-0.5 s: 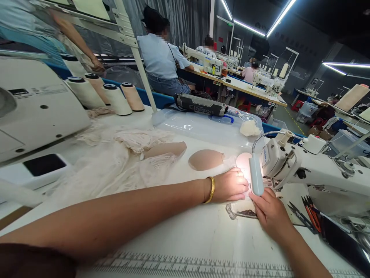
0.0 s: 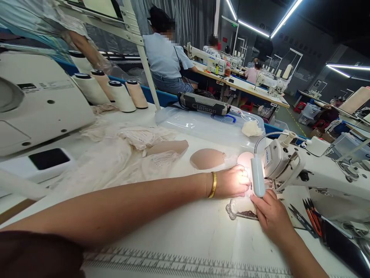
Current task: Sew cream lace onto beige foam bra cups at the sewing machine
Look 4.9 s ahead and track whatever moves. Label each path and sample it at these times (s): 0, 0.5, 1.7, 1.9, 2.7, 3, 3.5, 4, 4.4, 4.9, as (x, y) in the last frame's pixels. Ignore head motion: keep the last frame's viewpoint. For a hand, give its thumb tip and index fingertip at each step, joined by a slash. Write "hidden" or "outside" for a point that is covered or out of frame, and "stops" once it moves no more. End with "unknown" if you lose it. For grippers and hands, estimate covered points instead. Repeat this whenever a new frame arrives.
beige foam bra cup with cream lace: (243, 200) (243, 200) (219, 230) (216, 236) (228, 244) (237, 235) (238, 229) (241, 226) (244, 260) (248, 230)
left hand: (245, 194)/(248, 194) (242, 186)/(246, 192) (212, 229)/(222, 231) (220, 240)/(227, 217) (224, 248)/(235, 234) (230, 233)/(237, 213) (229, 217)/(235, 207) (239, 214)/(243, 208) outside (230, 219)/(235, 229)
right hand: (260, 204)/(249, 201) (260, 203)/(249, 199) (228, 247)/(234, 225) (237, 241)/(236, 215) (259, 220)/(257, 205) (246, 241)/(259, 205) (244, 233)/(257, 203) (244, 231)/(260, 204) (255, 226)/(246, 225) (261, 207)/(249, 206)

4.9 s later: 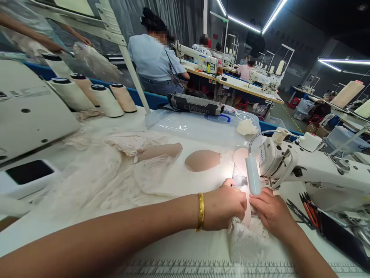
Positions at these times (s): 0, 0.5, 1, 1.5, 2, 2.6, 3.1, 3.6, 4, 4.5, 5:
beige foam bra cup with cream lace: (247, 228) (251, 226) (248, 222) (245, 214) (247, 207) (245, 202) (243, 195) (248, 201) stops
left hand: (229, 219)/(234, 228) (236, 218)/(239, 225) (233, 210)/(234, 218) (230, 201)/(228, 205) (229, 195)/(232, 198) (230, 196)/(239, 199) (231, 215)/(236, 201) (229, 206)/(236, 205) (229, 192)/(242, 198) stops
right hand: (259, 205)/(247, 204) (262, 201)/(250, 199) (262, 200)/(249, 198) (262, 202)/(252, 204) (267, 197)/(258, 190) (263, 200)/(256, 192) (262, 198)/(257, 199) (267, 205)/(266, 212) (257, 197)/(252, 194) (258, 197)/(253, 190) (265, 192)/(261, 189)

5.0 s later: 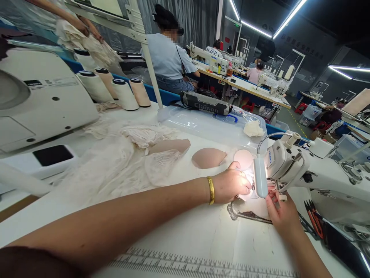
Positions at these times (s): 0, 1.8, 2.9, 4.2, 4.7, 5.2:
beige foam bra cup with cream lace: (249, 201) (246, 196) (243, 196) outside hidden hidden
cream lace piece: (162, 166) (162, 166) (162, 166) (162, 166) (162, 166) (126, 188)
black thread snips: (307, 226) (307, 226) (307, 226) (307, 226) (307, 226) (298, 215)
right hand: (269, 196)/(266, 192) (260, 201)/(255, 198) (260, 200)/(255, 194) (172, 257)/(172, 243) outside/(194, 277) (300, 218)/(296, 219)

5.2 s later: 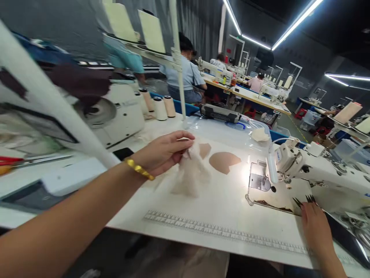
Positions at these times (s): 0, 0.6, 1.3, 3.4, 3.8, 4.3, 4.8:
cream lace piece: (191, 171) (218, 221) (219, 223) (231, 209) (230, 208) (231, 211) (237, 198)
beige foam bra cup: (203, 150) (203, 150) (203, 150) (202, 151) (203, 149) (242, 193) (249, 186)
black thread snips: (299, 204) (256, 206) (244, 200) (296, 202) stops
left hand: (199, 147)/(194, 142) (243, 202)/(243, 187) (242, 211)/(249, 189) (204, 153)/(206, 154) (208, 139)/(207, 144) (242, 188)/(236, 192) (242, 189)/(240, 181)
right hand: (301, 206)/(298, 208) (249, 204)/(248, 202) (248, 206)/(243, 201) (249, 185)/(249, 195) (249, 185)/(247, 194) (253, 184)/(246, 190) (265, 194)/(260, 192)

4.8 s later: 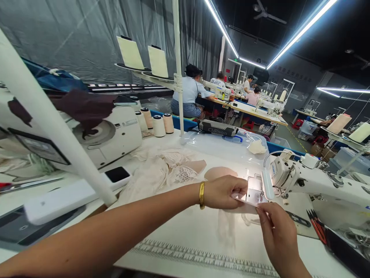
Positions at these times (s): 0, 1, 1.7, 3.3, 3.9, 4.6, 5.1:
cream lace piece: (232, 218) (227, 189) (227, 188) (234, 214) (242, 228) (247, 233) (248, 227)
beige foam bra cup: (245, 204) (252, 213) (254, 207) (240, 217) (245, 232) (249, 236) (250, 231)
left hand: (238, 207)/(236, 198) (248, 209)/(244, 214) (252, 211)/(247, 211) unknown
right hand: (262, 212)/(256, 210) (266, 216)/(256, 218) (265, 213)/(256, 210) (252, 218)/(257, 208) (253, 248)/(258, 228) (267, 229)/(267, 230) (258, 237)/(266, 217)

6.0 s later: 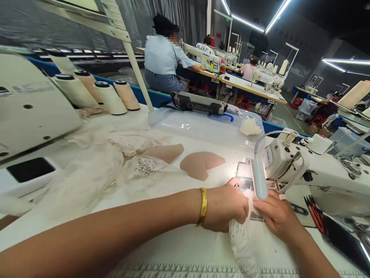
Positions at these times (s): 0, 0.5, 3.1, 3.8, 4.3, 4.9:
cream lace piece: (243, 239) (247, 233) (254, 203) (251, 199) stops
beige foam bra cup: (249, 208) (250, 205) (252, 195) (253, 205) stops
right hand: (264, 207)/(250, 205) (268, 203)/(251, 198) (272, 199)/(264, 193) (268, 199)/(255, 194) (268, 201)/(255, 191) (270, 196)/(263, 188)

